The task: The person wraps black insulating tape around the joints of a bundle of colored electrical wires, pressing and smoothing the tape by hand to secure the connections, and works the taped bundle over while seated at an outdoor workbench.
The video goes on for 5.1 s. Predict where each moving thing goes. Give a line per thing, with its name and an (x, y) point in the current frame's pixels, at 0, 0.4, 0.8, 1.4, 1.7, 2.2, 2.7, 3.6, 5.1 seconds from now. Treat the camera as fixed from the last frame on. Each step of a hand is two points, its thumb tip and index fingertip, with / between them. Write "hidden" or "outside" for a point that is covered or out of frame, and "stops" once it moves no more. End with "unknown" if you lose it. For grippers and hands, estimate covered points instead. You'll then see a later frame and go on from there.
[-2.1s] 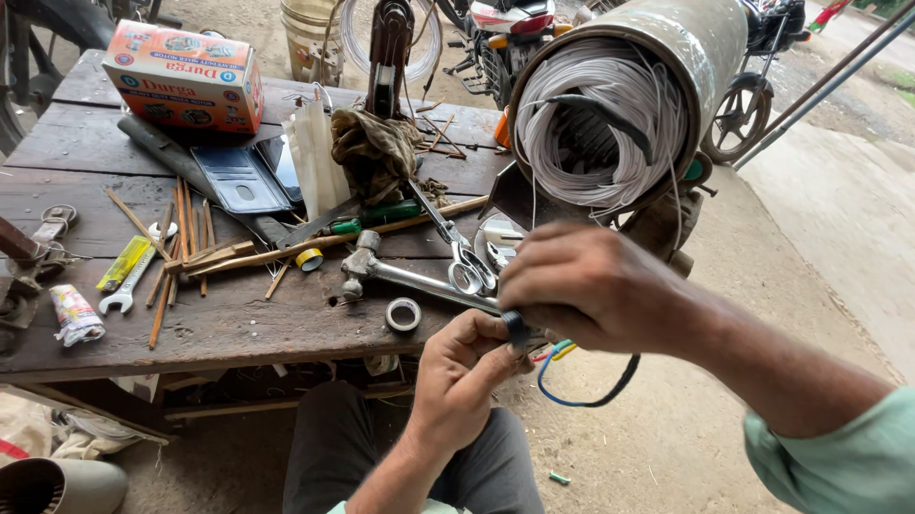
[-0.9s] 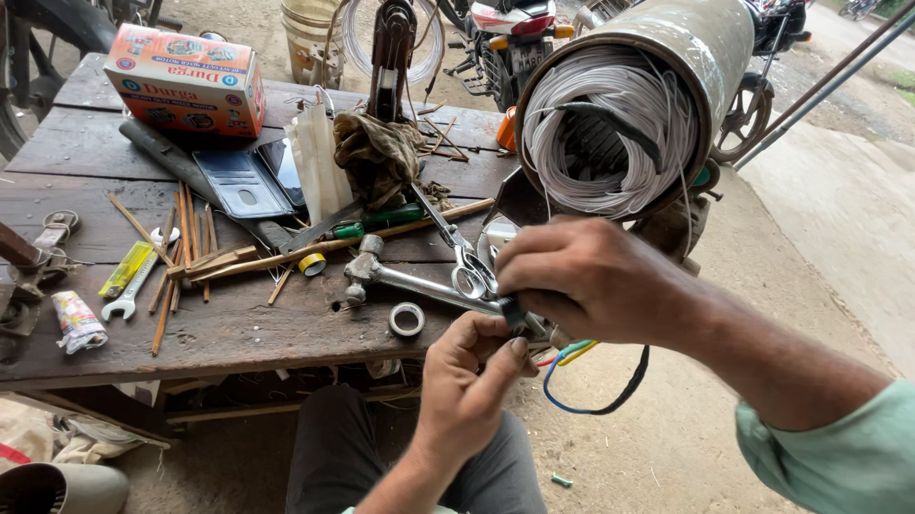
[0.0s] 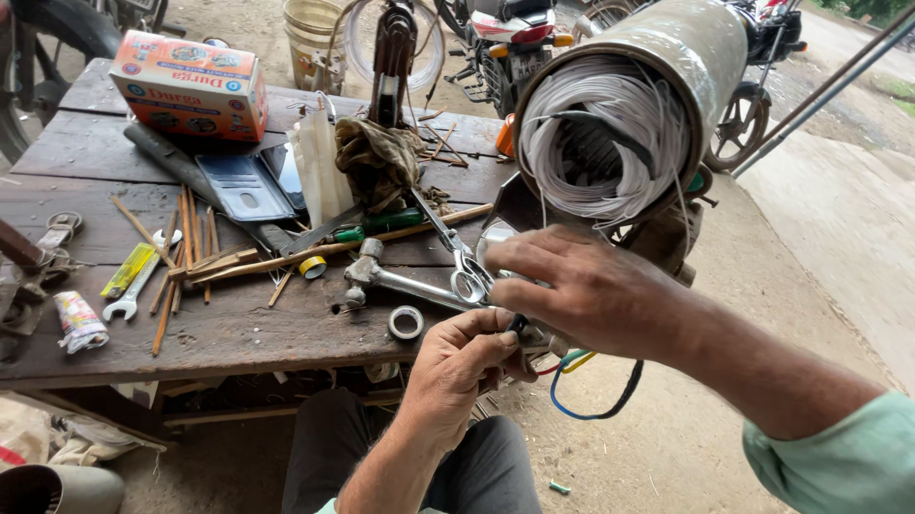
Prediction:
strip of black tape: (516, 324) (515, 329) (511, 323) (491, 310) (505, 320) (516, 332) (506, 304) (515, 314) (508, 306)
left hand: (510, 335)/(519, 328) (508, 337)/(521, 328) (508, 334)/(515, 323) (530, 346)/(513, 336) (521, 330)/(521, 309) (502, 325)/(512, 316) (512, 330)/(504, 309) (504, 319)/(513, 312) (501, 313)/(508, 306)
right hand: (515, 318)/(499, 296) (520, 323)/(502, 303) (539, 349)/(517, 338) (504, 300)/(495, 287) (512, 293)/(491, 278) (521, 330)/(493, 310) (505, 277)/(510, 270) (536, 338)/(507, 306) (521, 311)/(486, 279)

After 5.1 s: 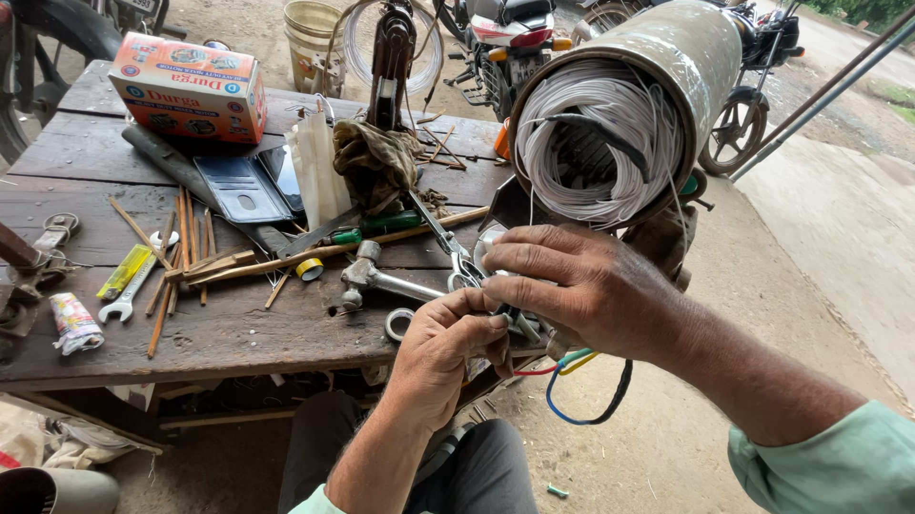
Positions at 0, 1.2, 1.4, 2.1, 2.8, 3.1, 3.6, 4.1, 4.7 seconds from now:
strip of black tape: (505, 311) (499, 299) (500, 302) (498, 296) (495, 297) (495, 297) (491, 289) stops
left hand: (498, 317)/(505, 311) (496, 315)/(506, 296) (492, 312)/(504, 297) (495, 311)/(500, 303) (499, 305)/(501, 288) (493, 306)/(502, 295) (492, 309)/(484, 297) (486, 309)/(483, 274) (489, 302)/(494, 293)
right hand: (518, 316)/(483, 284) (514, 285)/(486, 255) (524, 305)/(491, 277) (535, 303)/(506, 289) (510, 266)/(488, 268) (504, 285)/(482, 273) (493, 260)/(489, 258) (492, 270)/(472, 252) (518, 286)/(497, 264)

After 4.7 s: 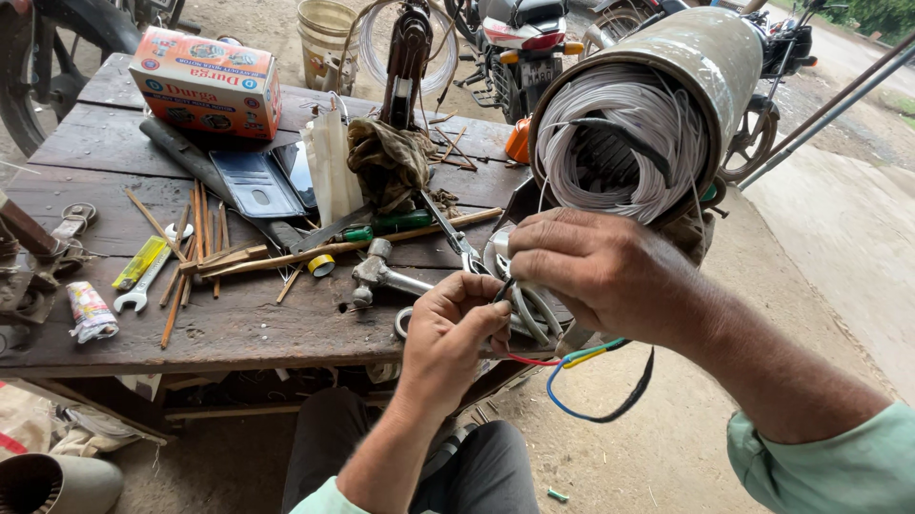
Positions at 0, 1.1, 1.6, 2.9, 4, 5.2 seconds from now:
left hand: (503, 303)/(508, 294) (513, 295)/(515, 288) (514, 300)/(516, 285) (520, 339)/(506, 338) (498, 308)/(495, 308) (486, 300)/(489, 304)

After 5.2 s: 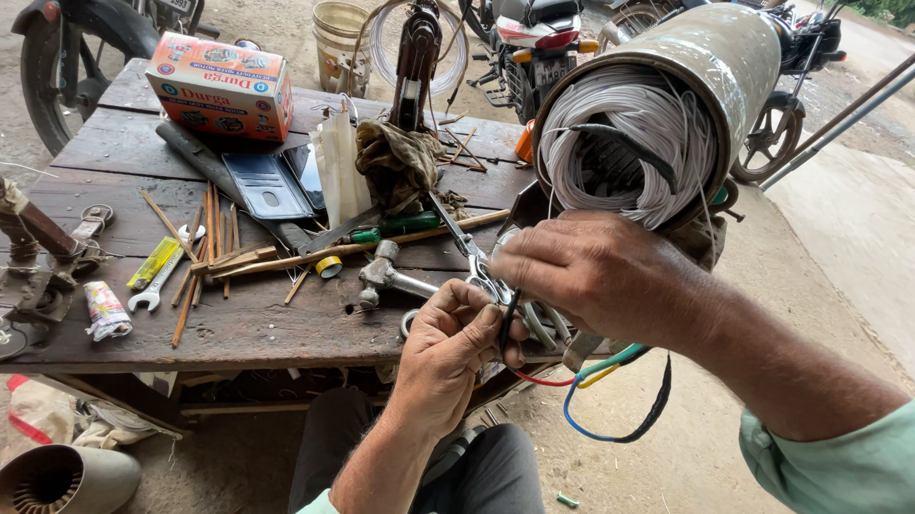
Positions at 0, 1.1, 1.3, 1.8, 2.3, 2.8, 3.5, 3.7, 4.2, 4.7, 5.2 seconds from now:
black insulating tape roll: (409, 321) (409, 321) (420, 327) (459, 382) (480, 401) (475, 430) (563, 371) (555, 376) (568, 380) (570, 428) (576, 416)
bundle of colored electrical wires: (579, 377) (583, 389) (583, 389) (583, 389) (583, 389) (583, 389) (589, 399) (590, 400) (595, 412) (571, 368) (583, 358)
left hand: (488, 306)/(492, 310) (358, 320)/(338, 292) (415, 348)/(409, 322) (455, 420)/(456, 402) (459, 412)/(454, 388) (435, 401)/(446, 419) (510, 377)/(529, 343) (517, 366)/(541, 345) (534, 379)/(556, 360) (556, 395)/(575, 390) (582, 407)/(594, 417)
right hand: (532, 297)/(502, 271) (458, 472)/(457, 449) (442, 460)/(442, 439) (460, 417)/(453, 374) (466, 429)/(470, 406) (473, 461)/(475, 432) (622, 391)/(581, 346) (613, 387)/(566, 347) (620, 400)/(580, 361) (629, 465)/(587, 433) (529, 358)/(548, 317)

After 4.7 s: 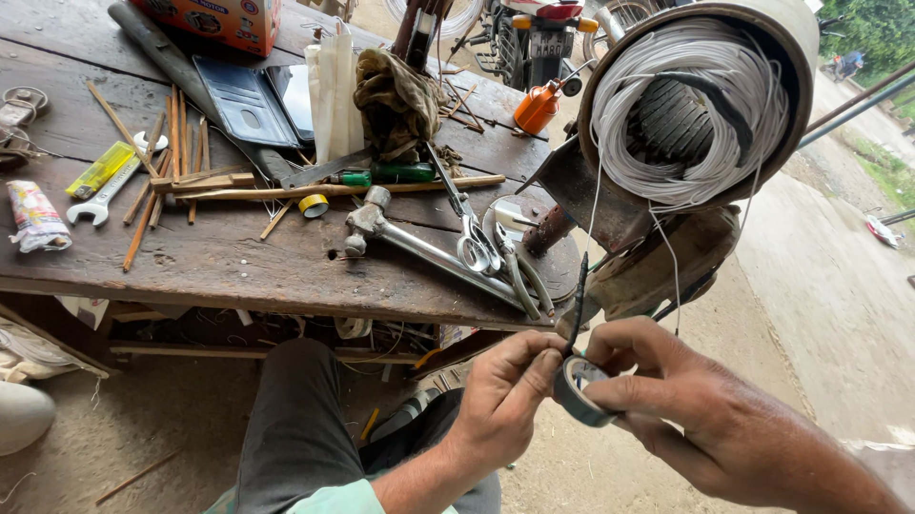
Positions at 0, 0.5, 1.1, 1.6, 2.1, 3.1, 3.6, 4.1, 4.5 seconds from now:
black insulating tape roll: (586, 391) (597, 382) (609, 371) (566, 371) hidden hidden (594, 356) (544, 307) (596, 340)
bundle of colored electrical wires: (573, 336) (583, 328) (583, 328) (575, 325) (584, 382) (573, 382) (569, 321) (573, 375) (591, 375)
left hand: (558, 360)/(573, 357) (579, 374)/(587, 384) (571, 360)/(571, 364) (567, 367)/(577, 376) (577, 366)/(579, 371) (563, 356)/(566, 364) (553, 344)/(564, 336) (559, 354)/(563, 353) (549, 344)/(564, 347)
right hand: (623, 431)/(588, 399) (537, 321)/(558, 283) (590, 349)/(575, 340) (614, 378)/(567, 297) (552, 317)/(550, 284) (534, 314)/(534, 282) (577, 334)/(570, 332) (537, 320)/(553, 272) (579, 327)/(565, 323)

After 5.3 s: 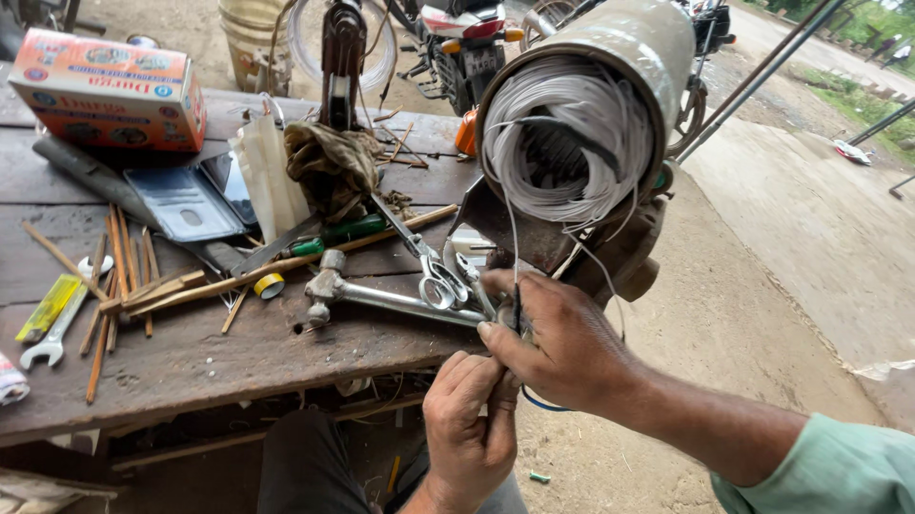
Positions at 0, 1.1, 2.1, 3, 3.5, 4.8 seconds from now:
black insulating tape roll: hidden (472, 351) (495, 353) (530, 355) (469, 345) (469, 319)
bundle of colored electrical wires: (526, 391) (541, 384) (531, 396) (541, 386) (538, 378) (541, 372)
left hand: (514, 373)/(514, 372) (515, 366)/(520, 368) (498, 359)/(504, 347) (492, 356)/(510, 347) (503, 364)/(506, 348) (504, 350)/(507, 340)
right hand: (484, 330)/(492, 291) (489, 348)/(511, 304) (517, 332)/(505, 352) (519, 339)/(507, 336) (509, 358)/(499, 338) (487, 332)/(492, 307)

